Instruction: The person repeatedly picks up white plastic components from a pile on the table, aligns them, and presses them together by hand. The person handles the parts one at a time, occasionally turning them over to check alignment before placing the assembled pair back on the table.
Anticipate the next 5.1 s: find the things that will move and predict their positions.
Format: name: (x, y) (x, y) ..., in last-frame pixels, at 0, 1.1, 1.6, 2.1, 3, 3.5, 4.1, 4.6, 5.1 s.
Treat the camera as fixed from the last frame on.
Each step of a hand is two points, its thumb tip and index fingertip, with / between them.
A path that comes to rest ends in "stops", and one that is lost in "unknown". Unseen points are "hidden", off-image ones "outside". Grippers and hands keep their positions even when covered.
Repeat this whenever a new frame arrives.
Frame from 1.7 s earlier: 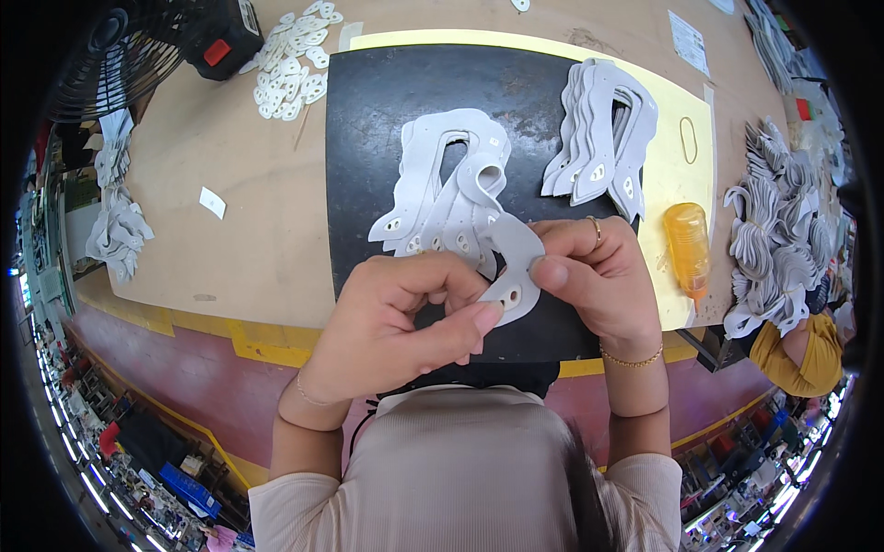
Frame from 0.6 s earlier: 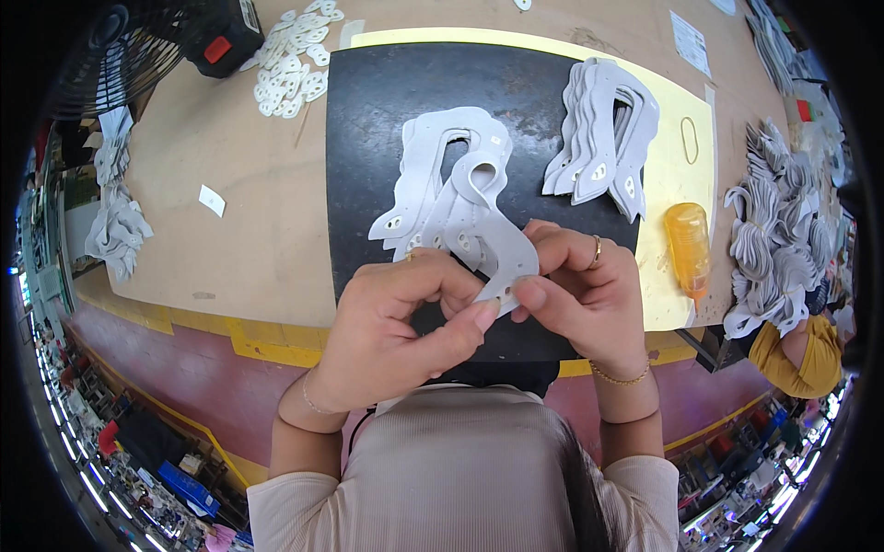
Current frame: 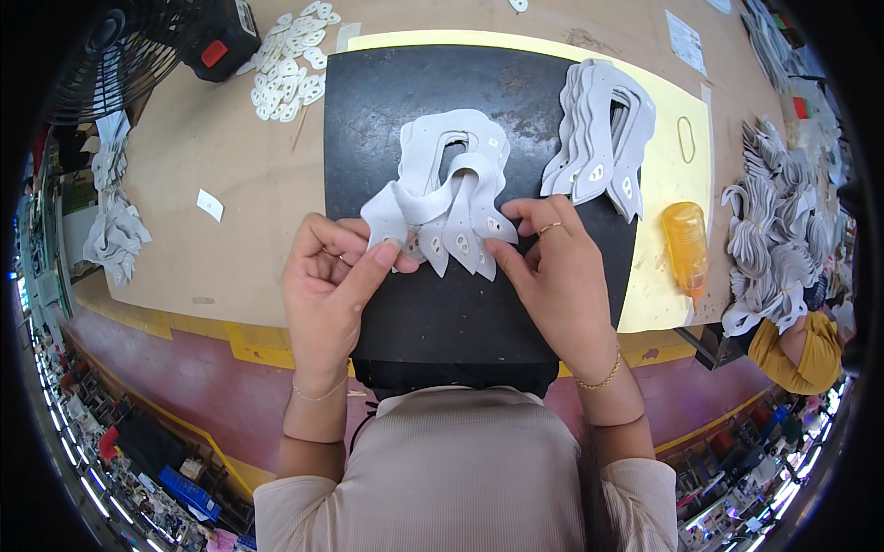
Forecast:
light grey U-shaped eyelet piece: (439, 204) (504, 214) (632, 116) (617, 131) stops
light grey U-shaped eyelet piece: (453, 172) (453, 172) (453, 172) (448, 179) (440, 189) (474, 188) (515, 207) (521, 197) (514, 202)
left hand: (386, 246)/(370, 252) (478, 283)/(493, 259) (609, 150)/(602, 82) (541, 155)/(531, 133) (401, 249)/(388, 228) (436, 261)/(425, 207) (471, 282)/(447, 200) (478, 285)/(443, 190) (490, 271)/(492, 258)
right hand: (502, 240)/(516, 217) (534, 276)/(519, 242) (652, 166)/(639, 147) (644, 202)/(667, 181) (478, 266)/(493, 240) (530, 261)/(533, 247) (556, 264)/(564, 249) (567, 257)/(576, 241) (538, 277)/(544, 248)

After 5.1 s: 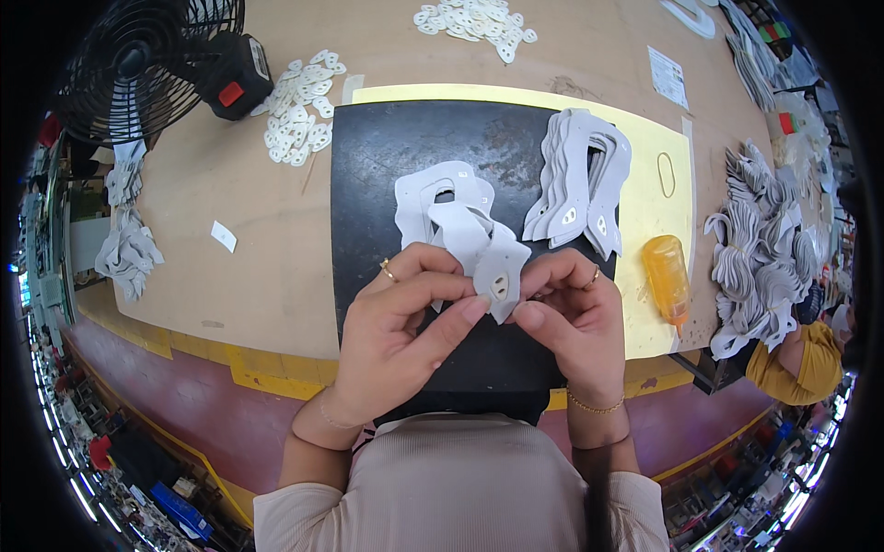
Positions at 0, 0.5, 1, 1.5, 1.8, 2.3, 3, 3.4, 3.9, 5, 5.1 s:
light grey U-shaped eyelet piece: (483, 251) (495, 255) (498, 258) (502, 262) (500, 258) (481, 245) (479, 240) (482, 248) (484, 265) stops
left hand: (472, 306)/(475, 296) (475, 308)/(471, 300) (473, 299)/(469, 282) (473, 300)/(471, 287) (471, 297)/(473, 286) (465, 296)/(461, 280) (470, 303)/(469, 286) (472, 307)/(465, 294) (473, 319)/(472, 307) stops
right hand: (514, 311)/(519, 287) (496, 299)/(512, 291) (511, 292)/(512, 288) (507, 300)/(512, 297) (506, 298)/(509, 299) (491, 312)/(503, 287) (489, 313)/(504, 304) (492, 317)/(508, 307) (504, 313)/(511, 298) stops

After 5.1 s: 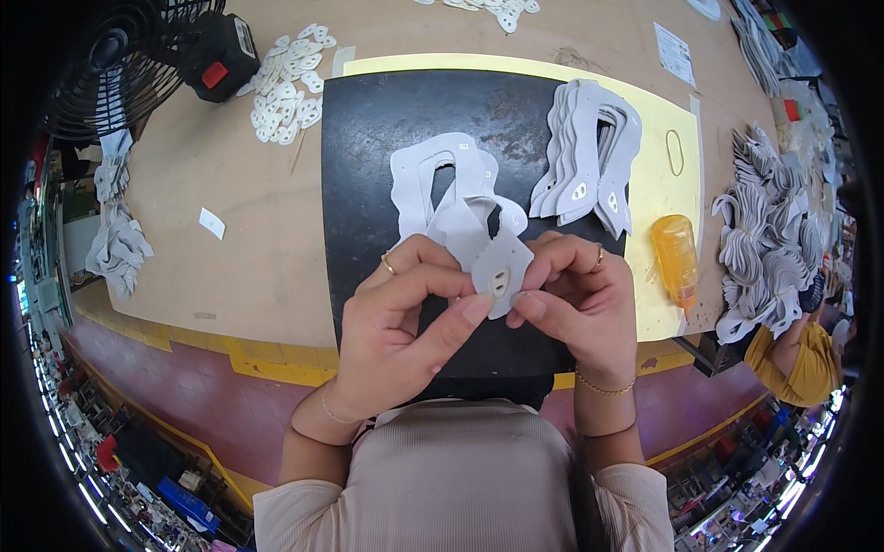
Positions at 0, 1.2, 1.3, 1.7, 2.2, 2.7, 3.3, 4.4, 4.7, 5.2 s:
light grey U-shaped eyelet piece: (489, 248) (493, 255) (491, 256) (496, 258) (496, 253) (500, 257) (481, 265) (483, 272) (489, 275) (481, 271)
left hand: (480, 305)/(479, 294) (484, 315)/(484, 300) (482, 312)/(483, 297) (484, 313)/(484, 299) (490, 318)/(485, 300) (494, 323)/(486, 307) (476, 325)/(467, 305) (483, 319)/(483, 295) (490, 320)/(487, 299) (478, 308)/(475, 288)
right hand: (514, 301)/(521, 286) (515, 307)/(523, 284) (515, 311)/(519, 286) (506, 313)/(517, 296) (511, 298)/(512, 285) (513, 303)/(515, 291) (540, 307)/(567, 288) (498, 317)/(515, 301) (497, 319)/(514, 305) (510, 308)/(525, 290)

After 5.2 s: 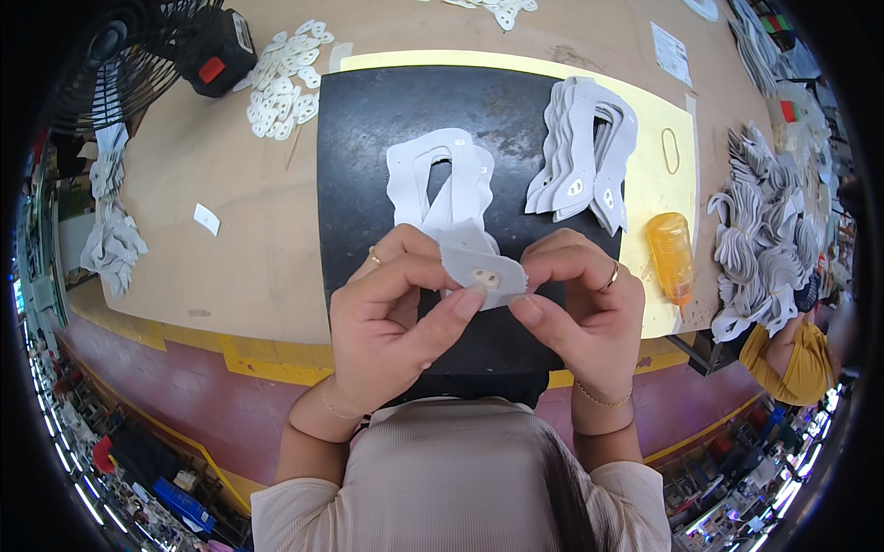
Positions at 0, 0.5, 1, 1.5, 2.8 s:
light grey U-shaped eyelet piece: (478, 265) (481, 267) (485, 271) (482, 269) (490, 284)
left hand: (475, 303)/(472, 282) (479, 304)/(474, 285) (485, 308)/(481, 292) (480, 304)/(474, 285) (490, 322)/(488, 302)

